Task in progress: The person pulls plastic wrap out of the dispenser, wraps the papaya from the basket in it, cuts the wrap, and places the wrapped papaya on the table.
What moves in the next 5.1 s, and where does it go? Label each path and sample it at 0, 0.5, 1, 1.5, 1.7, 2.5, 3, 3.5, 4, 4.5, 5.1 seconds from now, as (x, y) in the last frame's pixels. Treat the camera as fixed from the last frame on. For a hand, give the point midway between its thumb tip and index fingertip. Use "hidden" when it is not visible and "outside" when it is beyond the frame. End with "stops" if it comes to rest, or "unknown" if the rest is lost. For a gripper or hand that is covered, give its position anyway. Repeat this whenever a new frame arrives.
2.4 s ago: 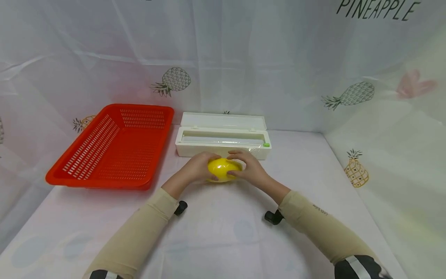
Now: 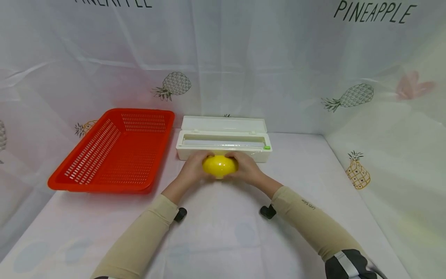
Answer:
left hand: (215, 167) (215, 163) (218, 163) (217, 164) (217, 163) (209, 160) (215, 161) stops

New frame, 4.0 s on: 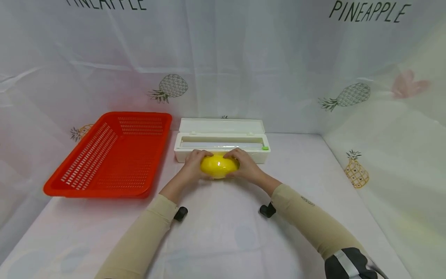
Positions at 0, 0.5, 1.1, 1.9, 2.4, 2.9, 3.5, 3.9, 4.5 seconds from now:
right hand: (225, 168) (226, 167) (227, 165) (228, 162) (238, 161) (227, 169) (231, 167) (232, 165) (230, 170)

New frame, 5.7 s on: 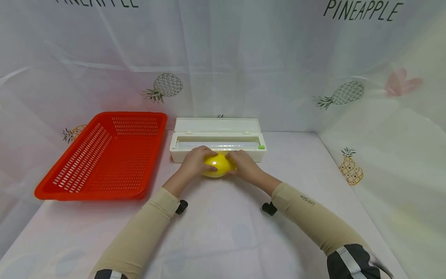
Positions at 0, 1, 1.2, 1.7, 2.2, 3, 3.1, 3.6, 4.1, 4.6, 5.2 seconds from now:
clear plastic wrap sheet: (220, 160) (228, 165) (230, 166) (233, 164) (238, 162) stops
left hand: (218, 163) (219, 164) (219, 163) (218, 162) (223, 159) (248, 148) (252, 148) (264, 145) (265, 148) (264, 148) (260, 148)
right hand: (226, 167) (246, 154) (258, 150) (261, 147) stops

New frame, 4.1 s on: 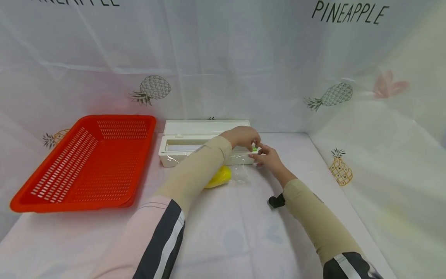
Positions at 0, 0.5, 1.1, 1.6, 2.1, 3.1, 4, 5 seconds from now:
green sliding cutter: (255, 149) (254, 149) (252, 148) (241, 149) (232, 149) (200, 150) (167, 150) (163, 151)
left hand: (256, 150) (256, 150) (251, 151) (241, 152) (233, 152) (198, 154) (168, 155) (172, 151)

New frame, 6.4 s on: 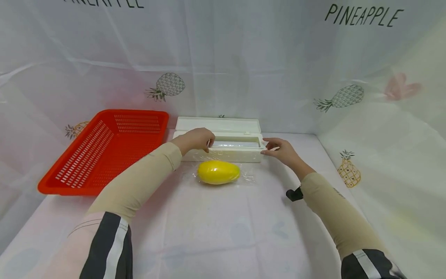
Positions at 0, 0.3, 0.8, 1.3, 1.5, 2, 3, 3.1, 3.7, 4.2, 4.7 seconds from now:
clear plastic wrap sheet: (221, 165) (220, 165) (220, 165) (218, 167) (218, 167) (216, 166) (213, 166) (213, 166) (211, 168) stops
left hand: (209, 151) (208, 151) (208, 151) (209, 152) (208, 153) (203, 155) (200, 164) (199, 165) (200, 170) (200, 171) (200, 175)
right hand: (264, 146) (249, 145) (232, 153) (226, 157) (224, 163) (225, 164) (222, 163) (221, 164) (221, 164) (224, 164) (215, 165)

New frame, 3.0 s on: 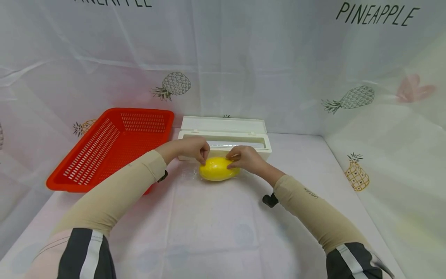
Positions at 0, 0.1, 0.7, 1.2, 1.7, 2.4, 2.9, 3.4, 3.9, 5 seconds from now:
yellow papaya: (219, 169) (219, 169) (217, 170) (217, 169) (218, 170) (218, 170) (219, 171) (219, 173) (220, 174) (226, 184)
clear plastic wrap sheet: (218, 167) (218, 167) (216, 168) (216, 169) (216, 170) (215, 171) (216, 172) (217, 174) (218, 176) (226, 190)
left hand: (205, 164) (204, 165) (204, 170) (205, 172) (205, 175) (205, 178) (212, 168) (218, 166) (220, 168) (225, 176)
right hand: (227, 164) (226, 164) (226, 165) (229, 164) (220, 166) (218, 171) (220, 173) (223, 180) (234, 183) (232, 182)

